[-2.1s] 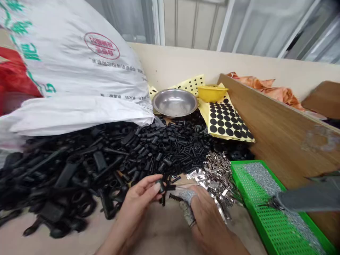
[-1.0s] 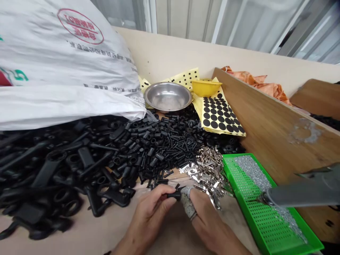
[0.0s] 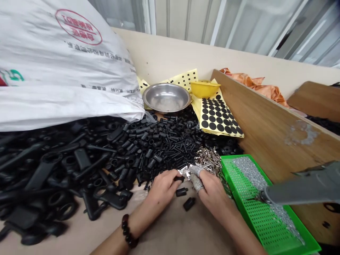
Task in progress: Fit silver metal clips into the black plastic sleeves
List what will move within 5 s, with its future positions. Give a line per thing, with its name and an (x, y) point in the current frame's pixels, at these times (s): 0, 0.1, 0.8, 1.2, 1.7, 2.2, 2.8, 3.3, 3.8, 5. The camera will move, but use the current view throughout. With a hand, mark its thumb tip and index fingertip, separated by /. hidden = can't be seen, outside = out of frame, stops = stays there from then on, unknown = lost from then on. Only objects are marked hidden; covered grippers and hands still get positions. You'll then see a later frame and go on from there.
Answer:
black plastic sleeve: hidden hidden hidden hidden (164, 191) (172, 201) (172, 204) (174, 206) (176, 204) (177, 204)
thin black plastic pin: hidden hidden (175, 184) (175, 185) (173, 193) hidden hidden hidden hidden hidden
left hand: (179, 180)/(183, 180) (177, 183)/(183, 180) (174, 189)/(178, 183) (146, 165)/(150, 157) (162, 196)/(171, 191) (172, 203)/(178, 199) (172, 205)/(179, 203) (171, 212)/(180, 206) (172, 209)/(181, 201) (176, 208)/(182, 202)
right hand: (202, 183)/(198, 186) (202, 184)/(199, 188) (189, 202)/(178, 196) (195, 202)/(181, 187) (192, 201)/(181, 206) (196, 210)/(185, 214) (190, 216)/(179, 212) (189, 218)/(179, 206) (192, 207)/(185, 213) (197, 211)/(190, 217)

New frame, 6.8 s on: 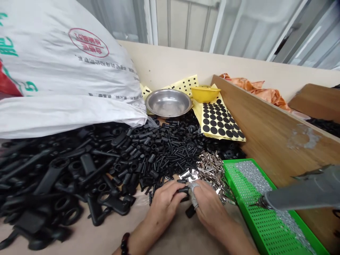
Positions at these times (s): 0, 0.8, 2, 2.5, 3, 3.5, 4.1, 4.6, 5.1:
black plastic sleeve: (183, 190) hidden (179, 181) (179, 181) (179, 181) (179, 181) (179, 181) (179, 181) hidden
black plastic sleeve: hidden hidden hidden (177, 182) (181, 191) (182, 201) (183, 206) (178, 210) (171, 207)
left hand: (183, 192)/(188, 191) (158, 171)/(159, 174) (143, 177)/(154, 175) (177, 180)/(177, 178) (180, 186)/(181, 185) (182, 197)/(182, 196) (180, 206)/(181, 205) (178, 214)/(183, 209) (171, 208)/(176, 206)
right hand: (197, 196)/(189, 197) (193, 191)/(182, 189) (188, 177)/(182, 186) (191, 188)/(178, 187) (198, 200)/(187, 198) (202, 210)/(194, 217) (203, 229)/(186, 213) (201, 230)/(186, 220) (192, 197)/(183, 199)

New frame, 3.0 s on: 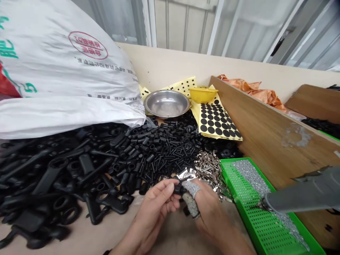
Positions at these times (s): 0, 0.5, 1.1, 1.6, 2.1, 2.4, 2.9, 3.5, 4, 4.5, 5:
black plastic sleeve: (178, 189) (180, 198) (180, 204) (176, 208) (169, 206) stops
black plastic sleeve: hidden hidden hidden hidden hidden hidden hidden (144, 183) (159, 185) (162, 191) (168, 197)
left hand: (177, 184)/(178, 183) (179, 195)/(179, 194) (177, 204)/(179, 203) (175, 212)/(180, 206) (169, 206)/(173, 204) (155, 195)/(160, 192) (140, 188)/(146, 188) (147, 186)/(149, 180) (161, 189)/(165, 180) (165, 193)/(169, 186) (163, 199)/(171, 191)
right hand: (195, 198)/(185, 196) (199, 207)/(191, 214) (200, 226)/(183, 210) (198, 228)/(184, 218) (189, 195)/(181, 197) (169, 184)/(165, 188) (174, 177)/(169, 180) (168, 172)/(163, 175) (167, 172)/(168, 172) (181, 194)/(170, 196) (178, 197)/(176, 208)

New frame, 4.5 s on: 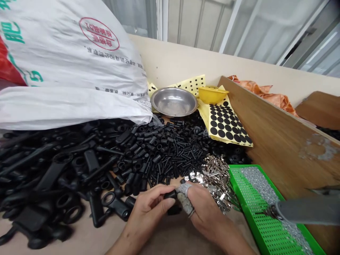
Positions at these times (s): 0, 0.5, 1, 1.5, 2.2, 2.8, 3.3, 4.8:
black plastic sleeve: (171, 196) (177, 203) (179, 206) (181, 210) (184, 194) hidden hidden hidden
left hand: (174, 199)/(178, 191) (172, 205)/(182, 198) (177, 210)/(184, 204) (179, 214)/(187, 208) (162, 192)/(168, 190) (155, 188)/(163, 186) (163, 188)/(164, 193) (174, 197)/(181, 198)
right hand: (190, 201)/(179, 202) (187, 204)/(184, 215) (192, 215)/(185, 218) (196, 225)/(185, 219) (204, 203)/(195, 199) (173, 192)/(170, 192) (180, 194)/(172, 195) (195, 208)/(191, 212)

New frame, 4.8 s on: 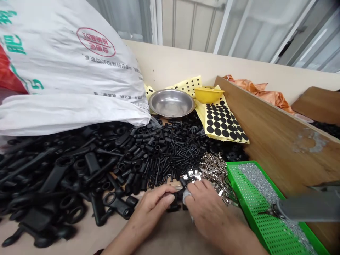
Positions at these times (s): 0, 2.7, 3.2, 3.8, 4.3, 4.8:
black plastic sleeve: (175, 196) (181, 209) (177, 209) (173, 207) stops
left hand: (172, 194)/(179, 195) (174, 217)/(183, 210) (175, 209)/(180, 207) (173, 211)/(177, 204) (172, 212)/(178, 205) (173, 207)/(175, 201)

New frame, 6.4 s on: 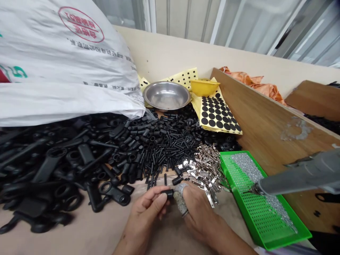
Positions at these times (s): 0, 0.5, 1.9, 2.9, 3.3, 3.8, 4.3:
black plastic sleeve: (168, 193) (169, 195) (168, 195) (166, 195) (168, 195) (170, 197) (172, 199)
left hand: (169, 194)/(170, 190) (166, 201)/(174, 193) (163, 201)/(171, 193) (164, 197)/(167, 192) (161, 205)/(170, 197) (166, 200)/(173, 193) (167, 207)/(176, 198)
right hand: (184, 203)/(180, 207) (181, 197)/(180, 206) (188, 206)/(185, 210) (182, 201)/(179, 207) (181, 196)/(179, 206) (185, 202)/(176, 205) (184, 201)/(176, 202)

